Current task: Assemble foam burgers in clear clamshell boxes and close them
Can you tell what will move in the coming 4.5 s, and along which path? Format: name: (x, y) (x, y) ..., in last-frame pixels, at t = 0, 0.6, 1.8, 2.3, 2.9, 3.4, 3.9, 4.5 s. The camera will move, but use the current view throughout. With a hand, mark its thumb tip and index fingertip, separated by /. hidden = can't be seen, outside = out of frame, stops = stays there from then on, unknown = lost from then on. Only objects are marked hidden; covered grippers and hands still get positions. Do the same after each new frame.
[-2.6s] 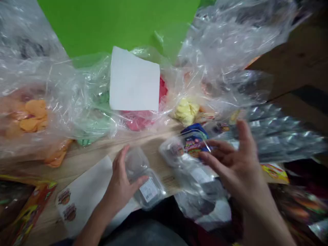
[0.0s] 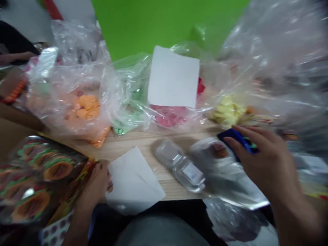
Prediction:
nearly empty white sticker sheet: (128, 179) (136, 182) (130, 176) (133, 184) (132, 182) (132, 181) (133, 182) (129, 176)
right hand: (217, 139)/(217, 132) (107, 188)/(104, 180) (116, 179)/(115, 166) (112, 186)/(105, 177) (113, 186)/(105, 177) (113, 185)/(105, 178) (194, 169)/(218, 153) (176, 159)/(182, 140)

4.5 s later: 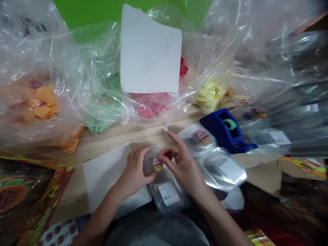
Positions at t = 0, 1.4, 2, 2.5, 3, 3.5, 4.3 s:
nearly empty white sticker sheet: (110, 181) (110, 181) (110, 181) (110, 181) (110, 181) (120, 184) (78, 136)
clear clamshell box: (163, 179) (213, 159) (215, 157) (215, 157) (215, 157) hidden hidden
clear clamshell box: hidden (164, 176) (164, 176) (164, 176) (171, 172) (210, 159) (212, 160)
left hand: (154, 173)/(151, 149) (156, 169)/(151, 143) (158, 171)/(149, 141) (154, 167)/(156, 145) (166, 174)/(148, 147) (109, 166)/(106, 158) (82, 148)/(87, 135)
right hand: (161, 155)/(166, 131) (207, 133)/(225, 106) (161, 152)/(159, 135) (166, 148)/(166, 138) (174, 159)/(177, 144) (205, 133)/(202, 127) (178, 188)/(166, 173)

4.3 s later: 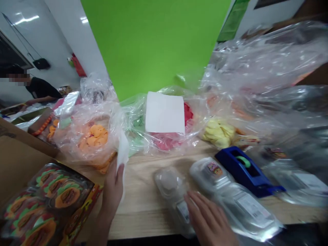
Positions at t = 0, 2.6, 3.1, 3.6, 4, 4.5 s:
nearly empty white sticker sheet: (122, 156) (157, 121) stops
full sheet of burger stickers: hidden hidden hidden (147, 209) (139, 218) (144, 234)
right hand: (194, 217)/(181, 198) (158, 235)/(151, 227) outside (175, 238)/(166, 228) (157, 242)/(153, 231) (164, 220)/(156, 210)

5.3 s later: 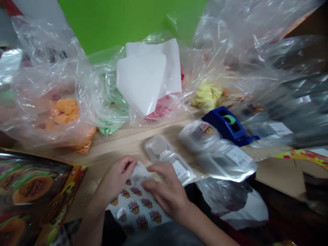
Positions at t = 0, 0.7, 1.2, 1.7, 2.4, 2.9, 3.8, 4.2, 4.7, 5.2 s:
full sheet of burger stickers: (137, 200) (143, 190) (143, 190) (142, 192) (143, 194) (138, 192) (140, 188) stops
clear clamshell box: (168, 160) (168, 160) (168, 160) (215, 149) (220, 150) stops
left hand: (136, 163)/(135, 171) (152, 160)/(153, 165) (150, 158)/(151, 164) (137, 152)/(133, 163) (139, 154)/(135, 164) (134, 150)/(135, 154) (151, 157)/(152, 162) (154, 162)/(156, 166) (155, 162)/(158, 163) (154, 162)/(155, 156)
right hand: (153, 181)/(147, 181) (161, 139)/(160, 130) (159, 147)/(166, 139) (208, 124)/(214, 125) (152, 175)/(146, 173) (168, 142)/(166, 145) (162, 144)/(165, 143) (161, 148)/(166, 139) (158, 150)/(166, 145) (156, 151)/(163, 145)

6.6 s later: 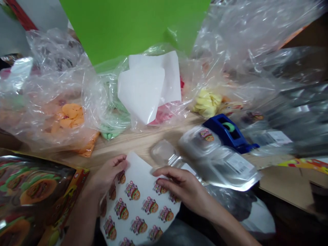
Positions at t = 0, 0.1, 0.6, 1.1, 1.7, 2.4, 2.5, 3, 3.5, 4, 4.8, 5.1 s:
full sheet of burger stickers: (137, 202) (136, 200) (140, 197) (132, 195) (129, 188) (134, 191) (132, 193) (134, 193) (124, 203) (125, 201) (128, 194) (128, 194)
clear clamshell box: (174, 162) (174, 162) (174, 162) (174, 162) (174, 162) (211, 164) (219, 157) stops
left hand: (130, 160)/(129, 164) (130, 162)/(128, 165) (133, 159)/(131, 165) (126, 158)/(131, 156) (149, 169)/(157, 164) (135, 165)/(129, 150) (123, 166)/(117, 156) (119, 170)/(119, 165) (121, 166)/(122, 170) (119, 163)/(119, 168) (149, 164)/(153, 158) (156, 167)/(154, 158)
right hand: (159, 180)/(152, 177) (158, 184)/(149, 177) (177, 166)/(176, 168) (159, 151)/(160, 143) (164, 150)/(165, 139) (202, 144)/(203, 132) (209, 134)/(209, 131) (164, 155)/(160, 151) (121, 168)/(117, 166) (118, 176)/(115, 177) (159, 149)/(160, 139) (163, 149)/(162, 140)

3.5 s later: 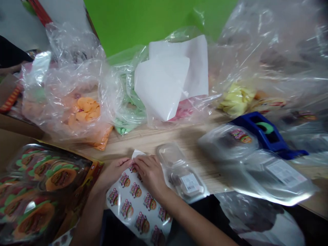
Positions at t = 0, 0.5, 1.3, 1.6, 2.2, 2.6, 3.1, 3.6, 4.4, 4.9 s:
full sheet of burger stickers: (138, 200) (139, 198) (142, 191) (142, 191) (142, 191) (143, 189) (140, 199) (136, 192) (136, 180) (136, 180)
clear clamshell box: (180, 172) (180, 172) (180, 172) (180, 172) (236, 172) (248, 160) (258, 163) stops
left hand: (136, 162)/(136, 166) (133, 159)/(133, 164) (166, 162)/(171, 157) (172, 166)/(170, 157) (158, 167)/(149, 150) (129, 171)/(124, 168) (129, 173)/(130, 167) (128, 162)/(127, 162) (170, 162)/(166, 138) (175, 162)/(178, 151)
right hand: (135, 164)/(131, 162) (132, 172)/(129, 173) (177, 148)/(177, 137) (181, 148)/(179, 138) (219, 151)/(221, 133) (242, 127)/(244, 125) (135, 174)/(127, 170) (150, 167)/(147, 171) (174, 146)/(170, 137) (187, 144)/(180, 141)

